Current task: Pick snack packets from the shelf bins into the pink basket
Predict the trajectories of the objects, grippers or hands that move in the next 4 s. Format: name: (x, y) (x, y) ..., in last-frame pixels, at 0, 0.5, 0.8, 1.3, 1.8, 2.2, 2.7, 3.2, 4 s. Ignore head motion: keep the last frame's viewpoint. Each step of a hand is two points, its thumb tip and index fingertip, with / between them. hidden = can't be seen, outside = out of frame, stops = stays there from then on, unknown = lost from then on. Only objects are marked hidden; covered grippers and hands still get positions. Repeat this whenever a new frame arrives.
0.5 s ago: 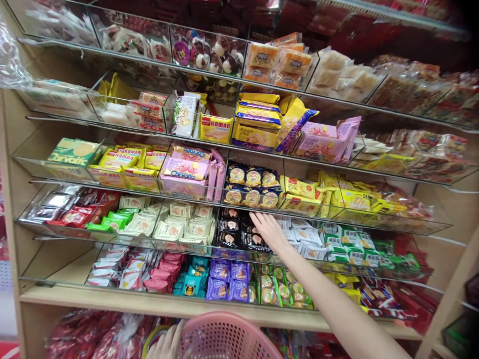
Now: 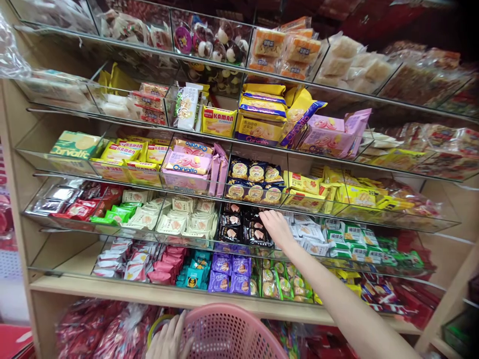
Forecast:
first bunch of black snack packets: (257, 232) (257, 232) (257, 232) (259, 233) (259, 233) (259, 233) (262, 232) (274, 268) outside
right hand: (265, 222)/(259, 216) (259, 225)/(252, 217) (256, 229)/(250, 223) (255, 230)/(251, 217) (256, 232)/(251, 220) (255, 234)/(251, 220) (260, 226)/(255, 216) (273, 269)/(270, 268) outside

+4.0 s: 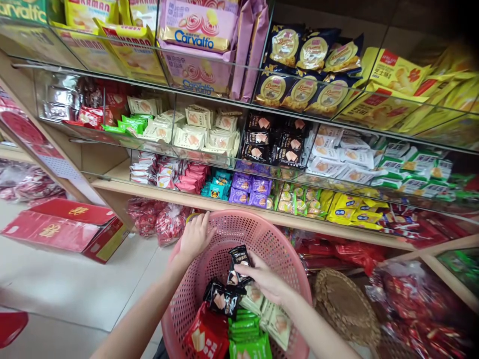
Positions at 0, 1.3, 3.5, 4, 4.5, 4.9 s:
first bunch of black snack packets: (240, 265) (238, 270) (230, 307) (222, 311) (228, 301) (228, 301)
left hand: (215, 228)/(209, 212) (238, 277)/(242, 268) (220, 278)/(221, 279) (214, 255)/(217, 256) (211, 246)/(214, 240) (210, 244)/(213, 237)

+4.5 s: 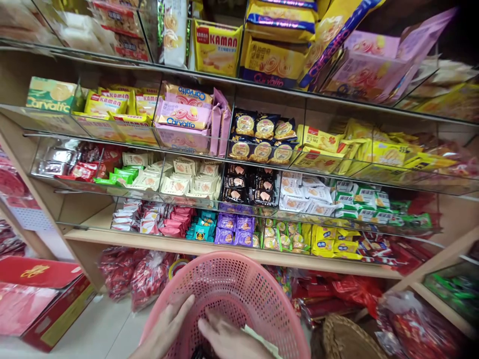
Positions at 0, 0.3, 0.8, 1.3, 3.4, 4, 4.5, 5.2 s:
second bunch of black snack packets: (264, 193) (264, 193) (262, 194) (263, 194) (244, 192) (227, 301) (213, 354) outside
right hand: (204, 329)/(201, 311) (256, 211)/(250, 207) (261, 196)/(256, 188) (259, 196)/(259, 193) (241, 200)/(233, 180) (225, 302)/(228, 290) (246, 329)/(244, 317) outside/(213, 353)

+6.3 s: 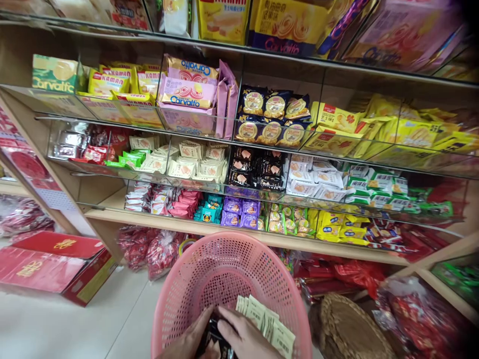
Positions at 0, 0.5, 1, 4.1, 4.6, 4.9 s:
second bunch of black snack packets: (215, 337) (208, 333) (209, 327) (217, 328) stops
left hand: (213, 351)/(215, 305) (215, 355)/(212, 303) (220, 356)/(221, 298) (204, 343)/(214, 305) stops
right hand: (218, 322)/(215, 307) (208, 335)/(210, 314) (219, 350)/(204, 317) (249, 221)/(254, 222) stops

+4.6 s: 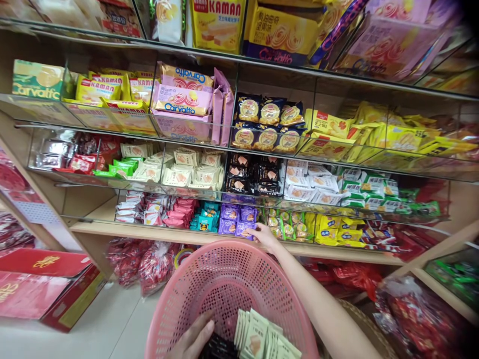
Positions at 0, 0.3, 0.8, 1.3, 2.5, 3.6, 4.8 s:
purple snack packets: (246, 230) (247, 230) (258, 236) (223, 277) (194, 319) (196, 307) hidden
cream wafer packets: (254, 335) (254, 335) (254, 335) (254, 335) (254, 335) (261, 336) (288, 327)
left hand: outside/(215, 325) outside/(214, 325) (208, 311)/(211, 300) (221, 274)/(219, 259) (202, 330)/(204, 314) (259, 354)/(259, 328) (289, 343)/(278, 315)
right hand: (246, 230)/(251, 230) (247, 229)/(251, 230) (258, 238)/(262, 234) (225, 285)/(228, 277) (300, 313)/(295, 302) (319, 322)/(313, 313) (318, 322)/(313, 315)

